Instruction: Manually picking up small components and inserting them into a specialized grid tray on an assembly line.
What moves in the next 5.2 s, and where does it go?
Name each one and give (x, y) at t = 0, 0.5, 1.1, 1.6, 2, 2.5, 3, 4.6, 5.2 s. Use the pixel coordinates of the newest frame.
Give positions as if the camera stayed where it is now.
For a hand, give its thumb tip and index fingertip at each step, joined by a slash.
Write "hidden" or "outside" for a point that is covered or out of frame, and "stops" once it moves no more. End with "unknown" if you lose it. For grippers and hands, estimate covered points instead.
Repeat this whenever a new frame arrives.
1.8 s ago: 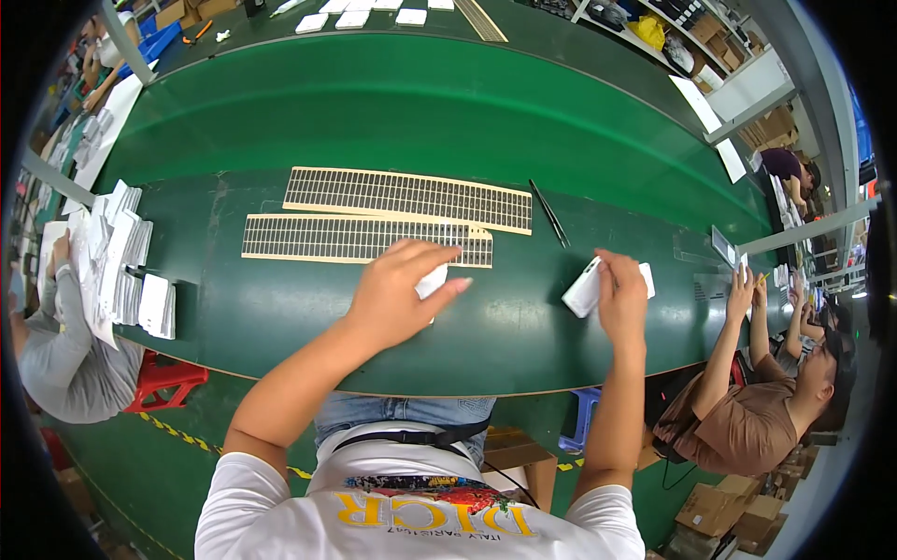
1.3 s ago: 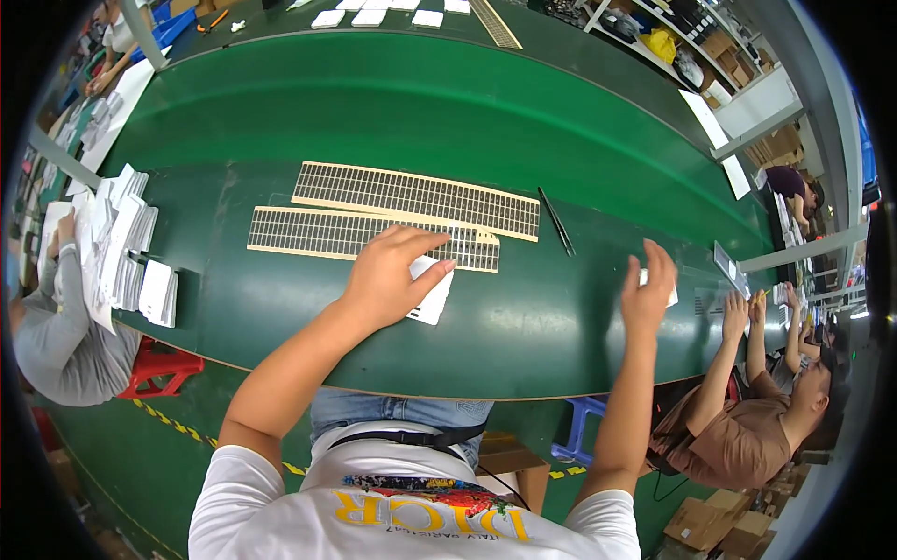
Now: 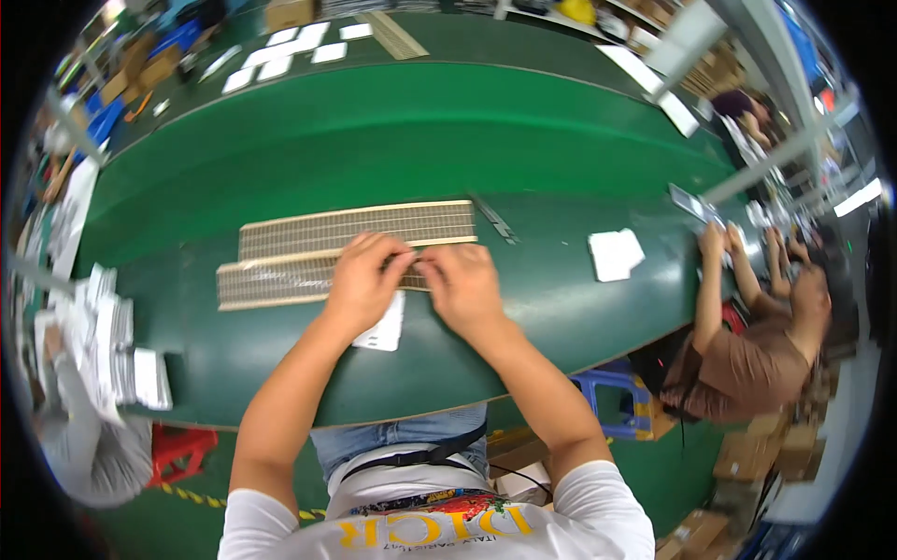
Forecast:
white rectangular device: (381, 323) (381, 323) (381, 314) (394, 313) (406, 300) (406, 299) (407, 298) (605, 262) (602, 259)
small black sticker: hidden hidden hidden (464, 263) (428, 294) (425, 293) (422, 292) hidden hidden
left hand: (408, 257)/(404, 254) (394, 248)/(395, 244) (332, 283)/(347, 251) (393, 322)/(405, 300) (403, 310)/(410, 286) unknown
right hand: (421, 266)/(426, 261) (421, 275)/(429, 266) (395, 355)/(408, 258) (456, 288)/(466, 259) (436, 297)/(437, 291) (430, 292)/(435, 290) (429, 292)/(434, 289) (606, 240)/(594, 226) (573, 236)/(573, 216)

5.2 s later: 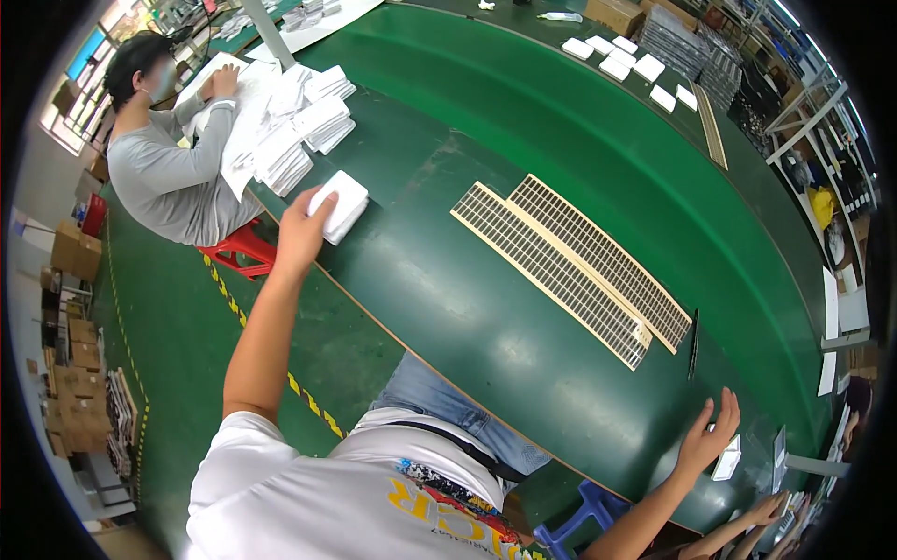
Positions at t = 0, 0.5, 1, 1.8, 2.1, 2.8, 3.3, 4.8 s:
stack of white devices: (339, 206) (572, 358) (581, 374) (574, 380) stops
long sheet of small black stickers: (555, 273) (555, 273) (555, 273) (555, 273) (560, 272) (569, 277) (564, 275) (584, 281)
left hand: (337, 196)/(327, 190) (566, 354)/(578, 322) (546, 361)/(546, 306) (561, 334)/(562, 286) (579, 295)/(586, 263) (629, 316)/(625, 314) (628, 314)/(626, 309) (584, 353)/(622, 347)
right hand: (714, 405)/(726, 392) (568, 398)/(616, 343) (549, 402)/(610, 357) (635, 346)/(648, 332) (620, 328)/(633, 322) (632, 329)/(640, 328) (628, 333)/(637, 334) (627, 373)/(630, 373)

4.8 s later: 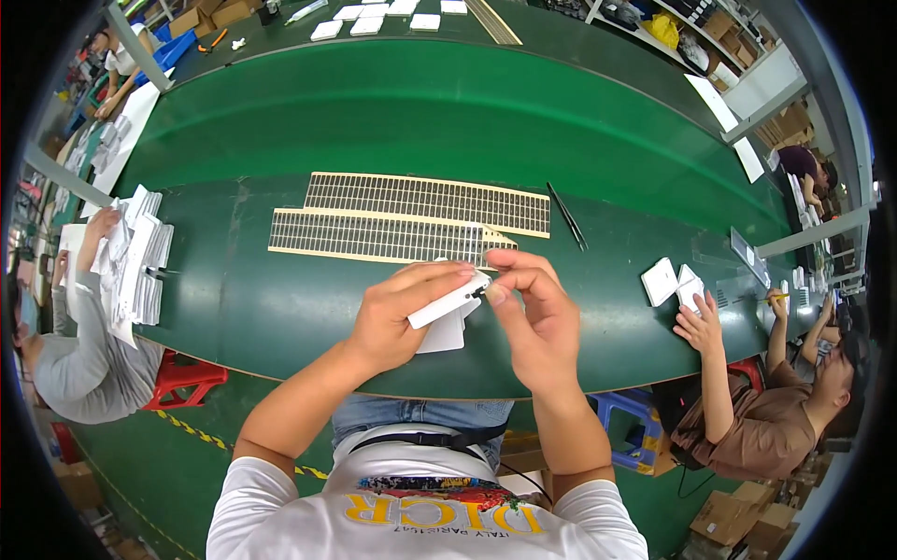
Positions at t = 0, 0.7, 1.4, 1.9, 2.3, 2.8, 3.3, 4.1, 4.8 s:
white rectangular device: (448, 301) (445, 290) (445, 291) (444, 287) (448, 288) (591, 285) (632, 261) stops
small black sticker: (479, 293) (466, 283) (465, 282) (466, 279) (467, 280) hidden hidden hidden hidden
left hand: (443, 298)/(471, 271) (439, 288)/(463, 261) (442, 288)/(462, 261) (441, 286)/(460, 259) (444, 291)/(466, 262) (461, 294)/(464, 243) (445, 266)/(446, 233) (452, 258)/(446, 226) (494, 245)/(495, 235)
right hand: (491, 292)/(495, 290) (475, 282)/(480, 279) (471, 282)/(479, 279) (482, 290)/(482, 275) (484, 292)/(485, 277) (607, 263)/(601, 254) (643, 250)/(643, 239) (507, 249)/(513, 243) (510, 250)/(516, 244)

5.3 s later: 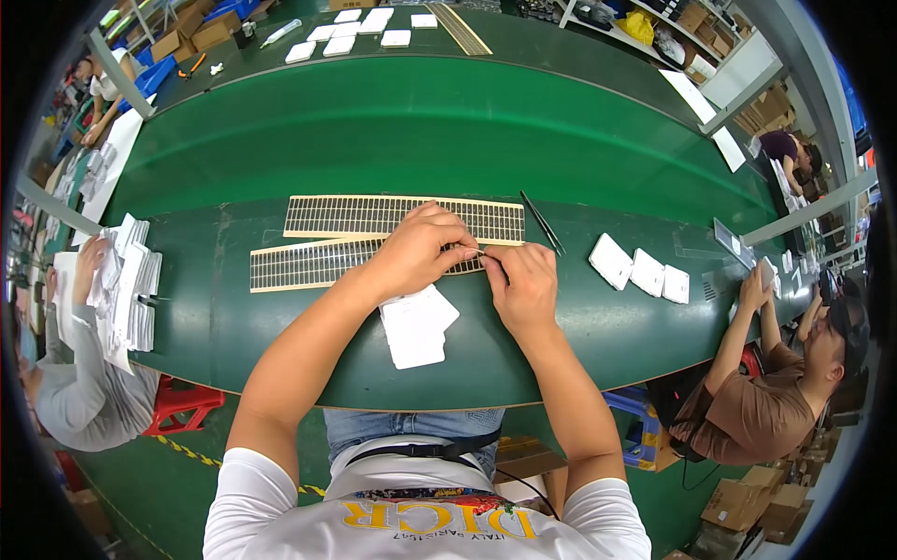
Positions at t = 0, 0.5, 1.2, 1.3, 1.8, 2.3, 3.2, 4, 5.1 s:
white rectangular device: hidden hidden hidden hidden (413, 329) (428, 310) (437, 294) (439, 293) hidden
small black sticker: hidden hidden hidden hidden (414, 266) (464, 239) (461, 287) stops
left hand: (471, 254)/(468, 250) (472, 255)/(470, 250) (472, 252)/(468, 249) (469, 245)/(472, 230) (371, 259)/(378, 229) (407, 318)/(418, 284) (445, 294)/(445, 280) (447, 292)/(446, 278) unknown
right hand: (487, 258)/(492, 254) (488, 257)/(494, 256) (492, 263)/(497, 259) (488, 273)/(496, 255) (422, 368)/(419, 274) (397, 351)/(468, 247) (468, 289)/(472, 284) stops

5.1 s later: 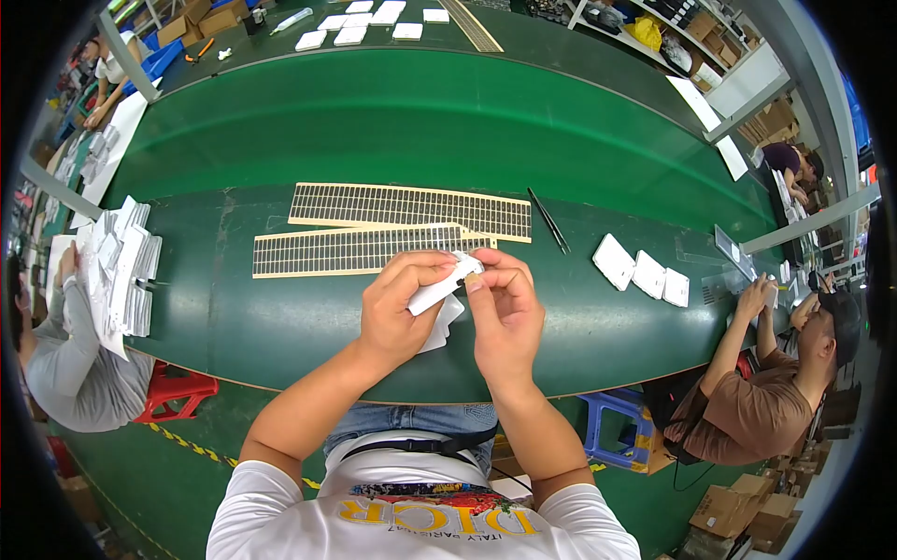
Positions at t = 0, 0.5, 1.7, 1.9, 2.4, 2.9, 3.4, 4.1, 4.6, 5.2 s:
white rectangular device: hidden (445, 283) (586, 289) (606, 283) stops
white rectangular device: hidden hidden hidden hidden hidden hidden hidden (405, 293) (436, 299) (438, 297)
small black sticker: hidden hidden hidden hidden hidden hidden hidden (482, 284) (458, 288) (457, 288)
right hand: (467, 283)/(472, 279) (474, 287)/(477, 278) (595, 268)/(588, 256) (617, 260)/(616, 245) (482, 252)/(488, 230) (486, 252)/(495, 253) (499, 263)/(504, 258) (490, 286)/(489, 278) (463, 291)/(465, 283) (461, 290)/(465, 284)

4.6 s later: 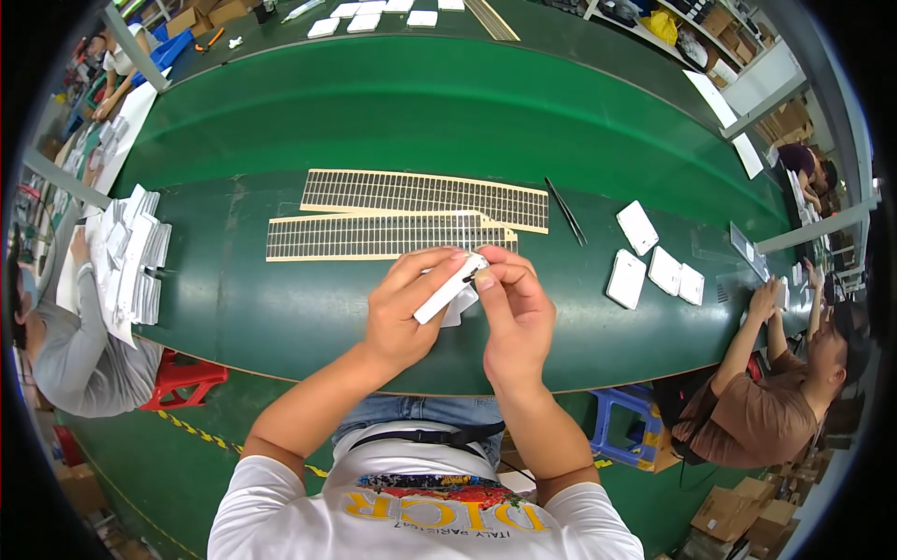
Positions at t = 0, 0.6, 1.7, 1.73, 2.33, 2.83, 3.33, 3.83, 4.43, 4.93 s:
stack of white devices: (458, 307) (458, 307) (458, 307) (458, 307) (458, 307) (458, 307) (458, 307) (458, 307) (440, 285) (446, 290)
white rectangular device: (448, 288) (450, 286) (447, 283) (447, 282) (510, 291) (627, 284) (636, 285) stops
left hand: (447, 286)/(464, 256) (446, 284)/(463, 254) (445, 285)/(459, 252) (445, 285)/(460, 252) (482, 327)/(491, 270) (431, 276)/(433, 243) (433, 267)/(435, 239) (432, 268)/(428, 242) (448, 293)/(440, 235) (434, 330)/(444, 255)
right hand: (477, 280)/(479, 272) (474, 279)/(478, 274) (476, 289)/(477, 275) (474, 290)/(476, 277) (542, 267)/(535, 251) (640, 261)/(633, 246) (511, 246)/(520, 225) (502, 240)/(508, 229) (526, 242)/(533, 238) (518, 260)/(522, 258)

